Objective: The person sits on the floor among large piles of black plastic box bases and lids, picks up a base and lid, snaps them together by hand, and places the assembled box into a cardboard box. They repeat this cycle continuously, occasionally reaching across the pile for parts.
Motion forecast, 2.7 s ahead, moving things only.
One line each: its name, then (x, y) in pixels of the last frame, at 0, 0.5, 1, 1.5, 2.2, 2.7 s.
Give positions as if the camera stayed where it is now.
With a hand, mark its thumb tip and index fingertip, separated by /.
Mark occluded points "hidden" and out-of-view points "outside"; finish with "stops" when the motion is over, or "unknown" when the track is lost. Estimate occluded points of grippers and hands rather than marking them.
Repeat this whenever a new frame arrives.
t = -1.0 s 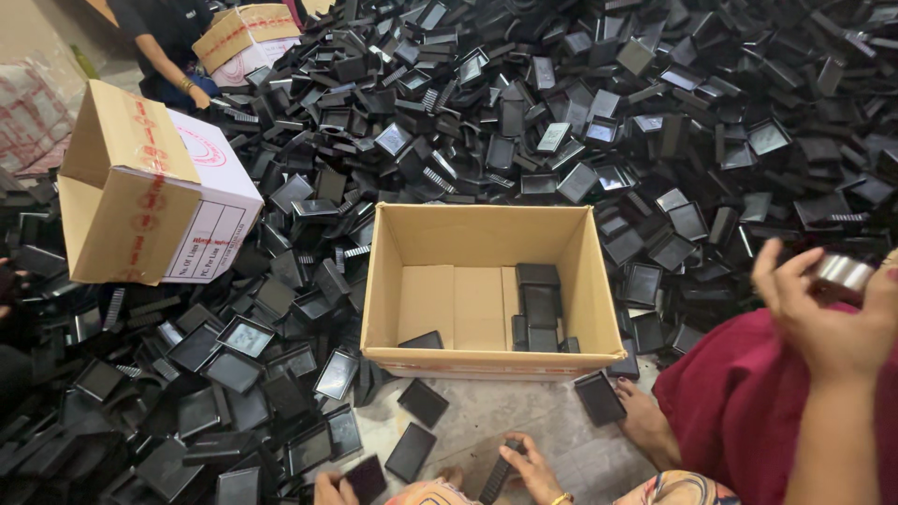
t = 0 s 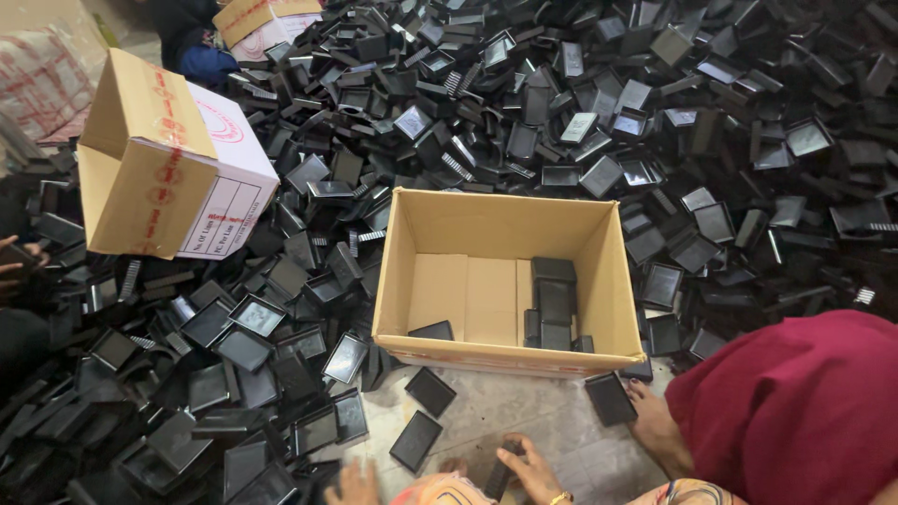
left hand: (375, 452)/(374, 417) (359, 464)/(345, 468) (382, 424)/(376, 399) (484, 460)/(473, 405) (435, 439)/(430, 400) (427, 440)/(400, 403)
right hand: (490, 443)/(496, 426) (492, 449)/(498, 431) (496, 436)/(490, 417) (492, 433)/(470, 416) (523, 436)/(511, 410) (527, 427)/(523, 402)

